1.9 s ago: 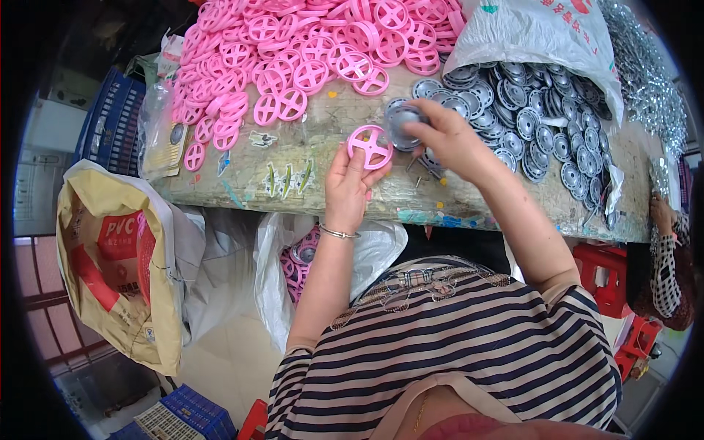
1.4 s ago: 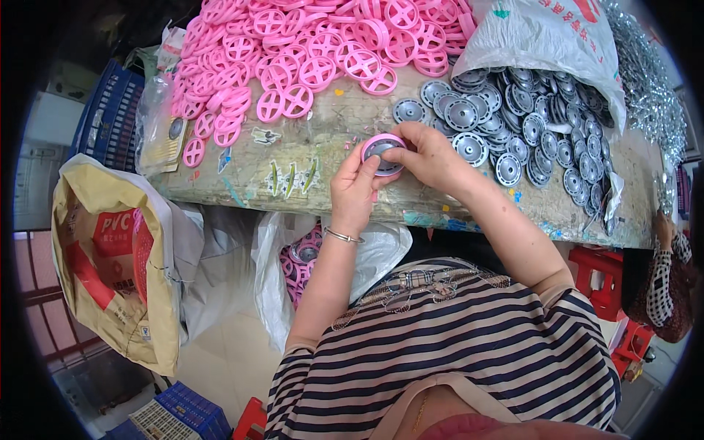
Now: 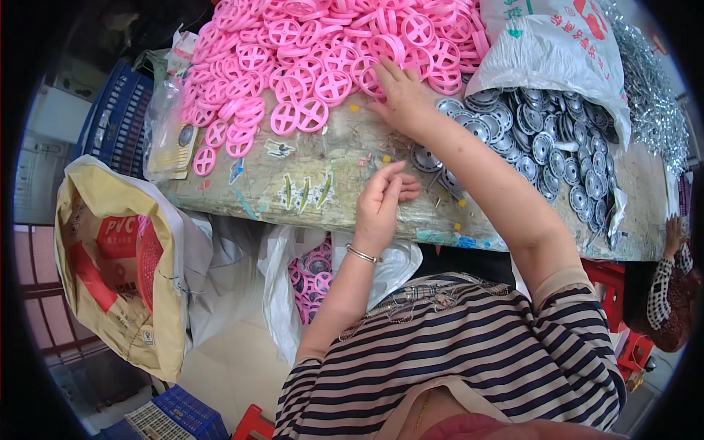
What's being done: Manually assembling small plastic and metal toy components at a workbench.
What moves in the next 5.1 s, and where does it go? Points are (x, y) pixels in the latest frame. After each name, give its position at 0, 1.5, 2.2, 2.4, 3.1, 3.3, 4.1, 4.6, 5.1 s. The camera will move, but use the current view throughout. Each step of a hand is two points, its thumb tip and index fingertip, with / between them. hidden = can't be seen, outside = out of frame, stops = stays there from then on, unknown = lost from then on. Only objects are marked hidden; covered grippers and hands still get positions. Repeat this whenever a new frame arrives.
pink plastic wheel: hidden (397, 168) (401, 176) (398, 176) (308, 228) hidden hidden hidden hidden
gray hubcap disc: hidden (398, 167) (402, 179) (399, 178) (308, 231) hidden hidden hidden hidden
pink plastic wheel: (375, 84) (375, 84) (375, 84) (375, 84) (375, 84) (405, 112) (403, 177) stops
gray hubcap disc: (436, 151) (436, 151) (436, 151) (436, 151) (436, 151) (434, 150) (430, 148) (426, 166) (409, 185)
left hand: (397, 180)/(403, 164) (394, 177)/(393, 154) (391, 178)/(395, 158) (383, 175)/(391, 156) (397, 182)/(403, 174) (392, 183)/(397, 166) (394, 180)/(390, 166) (395, 179)/(389, 158) (388, 179)/(394, 163)
right hand: (377, 99)/(377, 70) (409, 170)/(403, 136) (403, 171)/(399, 165) (401, 171)/(397, 164) (339, 199)/(336, 181) (387, 131)/(388, 120) (425, 153)/(428, 126) (417, 160)/(411, 135) (401, 181)/(403, 166)

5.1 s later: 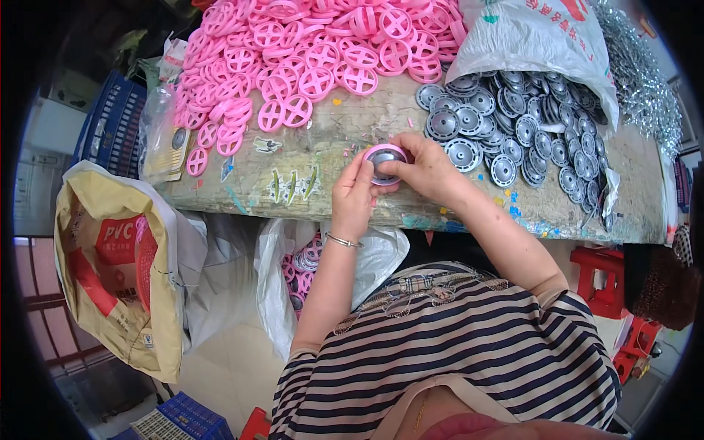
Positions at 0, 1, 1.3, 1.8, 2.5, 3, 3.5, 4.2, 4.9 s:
pink plastic wheel: hidden (366, 87) (356, 150) (373, 154) (376, 157) (291, 237) hidden hidden hidden
gray hubcap disc: hidden hidden hidden (436, 110) (377, 158) (291, 239) hidden hidden hidden
pink plastic wheel: (360, 79) (360, 79) (360, 79) (360, 79) (360, 79) (360, 79) (345, 106) (378, 157) (383, 159)
gray hubcap disc: hidden hidden hidden hidden hidden hidden hidden (455, 110) (386, 160)
left hand: (372, 168)/(378, 153) (373, 167)/(373, 148) (350, 161)/(359, 146) (362, 161)/(370, 148) (368, 165)/(372, 148) (370, 167)/(374, 151) (356, 163)/(363, 146) (365, 162)/(372, 152) (377, 171)/(378, 150)
right hand: (385, 169)/(386, 155) (366, 109)/(371, 96) (370, 181)/(364, 168) (431, 118)/(434, 99) (378, 155)/(381, 147) (305, 190)/(303, 172) (356, 124)/(361, 115) (455, 120)/(456, 108) (390, 159)/(388, 141)

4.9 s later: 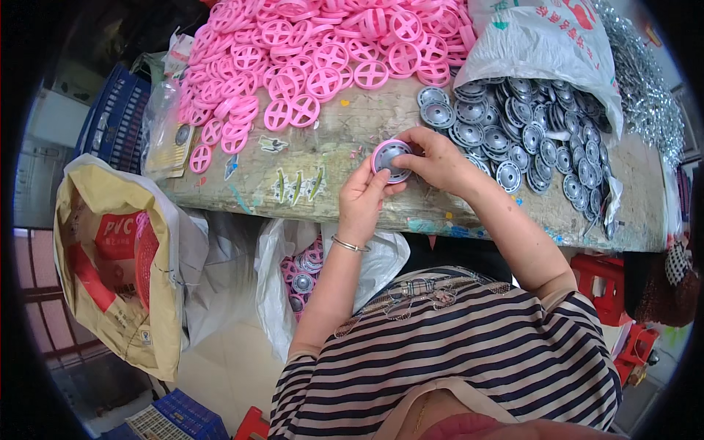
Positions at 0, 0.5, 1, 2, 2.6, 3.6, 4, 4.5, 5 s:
pink plastic wheel: (391, 161) (395, 161) (287, 276) hidden hidden hidden hidden hidden hidden
pink plastic wheel: hidden hidden hidden (387, 168) (386, 162) (386, 166) (391, 144) hidden hidden
gray hubcap disc: (438, 114) (438, 114) (438, 114) (433, 114) (412, 109) (386, 168) (391, 146) hidden hidden
pink plastic wheel: hidden hidden hidden (431, 75) (431, 75) (431, 75) (431, 75) (430, 74) (382, 153)
left hand: (384, 173)/(385, 152) (381, 169)/(386, 151) (381, 171)/(382, 152) (385, 170)/(385, 159) (384, 170)/(382, 154) (376, 167)/(377, 148) (363, 164)/(368, 145) (380, 169)/(378, 149) (378, 167)/(370, 146)
right hand: (397, 161)/(395, 143) (401, 153)/(399, 152) (359, 146)/(352, 133) (425, 124)/(429, 103) (412, 115)/(422, 84) (386, 164)/(382, 158) (385, 147)/(384, 143) (433, 86)/(429, 80) (398, 144)/(399, 147)

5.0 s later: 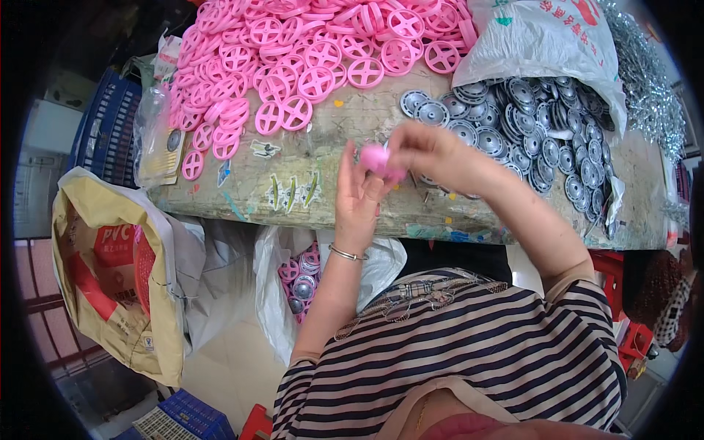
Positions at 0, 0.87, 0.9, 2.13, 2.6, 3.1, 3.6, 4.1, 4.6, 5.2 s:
pink plastic wheel: (381, 161) (385, 162) (384, 163) (395, 156) (377, 181) (357, 179) (296, 225) hidden hidden hidden
gray hubcap disc: (397, 154) (387, 160) (386, 161) (395, 156) (378, 184) (357, 180) (295, 229) hidden hidden hidden
pink plastic wheel: (441, 56) (441, 56) (441, 56) (441, 56) (441, 56) (441, 56) (441, 56) (439, 59) (383, 176) (373, 172)
gray hubcap disc: (432, 113) (432, 113) (432, 113) (432, 113) (432, 113) (432, 113) (432, 113) (432, 113) (432, 113) (404, 134)
left hand: (376, 173)/(368, 149) (381, 174)/(374, 149) (381, 175)/(375, 150) (381, 173)/(386, 155) (391, 185)/(367, 144) (331, 169)/(355, 150) (352, 171)/(361, 145) (370, 173)/(376, 155) (371, 172)/(369, 149) (364, 171)/(370, 154)
right hand: (396, 149)/(398, 151) (400, 161)/(390, 133) (396, 161)/(387, 132) (399, 142)/(393, 146) (376, 182)/(371, 173) (366, 177)/(359, 168) (326, 213)/(317, 185) (438, 71)/(440, 41) (385, 197)/(380, 149) (412, 133)/(404, 118)

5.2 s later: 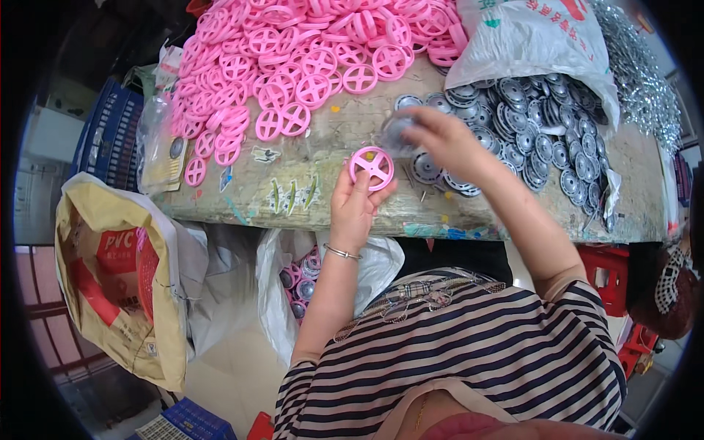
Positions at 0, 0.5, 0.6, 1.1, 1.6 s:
pink plastic wheel: (371, 168) (382, 175) (384, 175) (302, 252) hidden
gray hubcap disc: (400, 133) (383, 176) (384, 175) (302, 253) hidden
left hand: (363, 172)/(369, 155) (375, 174)/(384, 158) (374, 174)/(382, 156) (359, 173)/(364, 153) (374, 176)/(380, 160)
right hand: (409, 133)/(401, 120) (387, 174)/(385, 163) (387, 174)/(387, 165) (319, 202)/(310, 165) (442, 56)/(443, 50)

